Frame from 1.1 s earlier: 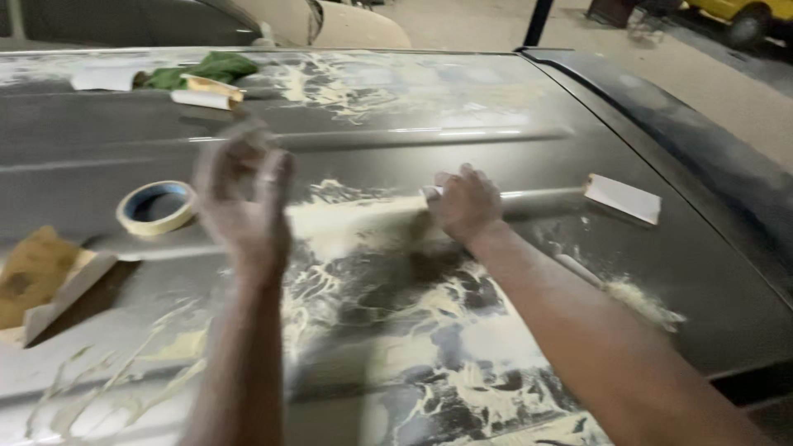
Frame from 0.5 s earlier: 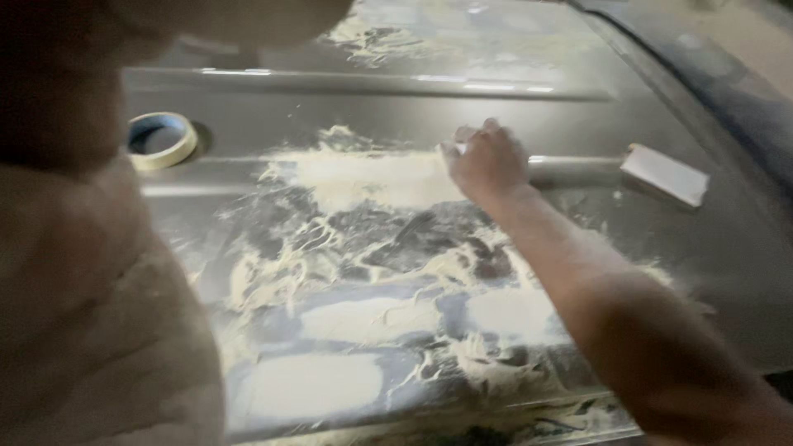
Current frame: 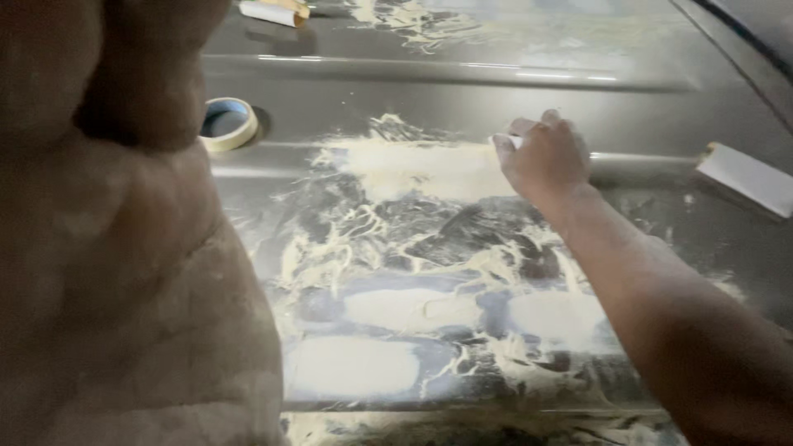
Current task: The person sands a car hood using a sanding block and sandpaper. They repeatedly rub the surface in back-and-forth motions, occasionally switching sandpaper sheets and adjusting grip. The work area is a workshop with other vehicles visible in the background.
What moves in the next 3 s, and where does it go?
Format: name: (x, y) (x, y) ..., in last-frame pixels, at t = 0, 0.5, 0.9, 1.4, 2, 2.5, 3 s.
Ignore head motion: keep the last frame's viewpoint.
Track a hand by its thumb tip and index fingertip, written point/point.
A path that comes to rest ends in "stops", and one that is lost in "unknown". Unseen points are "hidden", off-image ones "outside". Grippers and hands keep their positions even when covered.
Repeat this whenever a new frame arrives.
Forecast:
small white sandpaper-wrapped sanding block: (513, 142) (516, 141) (513, 138) (501, 164) (506, 137) (498, 156) (496, 166)
left hand: (223, 180)/(220, 54) (184, 187)/(153, 8) (286, 130)/(263, 62) (359, 193)/(347, 175) (349, 180)/(344, 168) stops
right hand: (497, 138)/(510, 133) (498, 135)/(512, 131) (496, 133)/(510, 131) (484, 160)/(496, 149) (491, 144)/(508, 134) (486, 147)/(504, 138) (482, 169)/(497, 153)

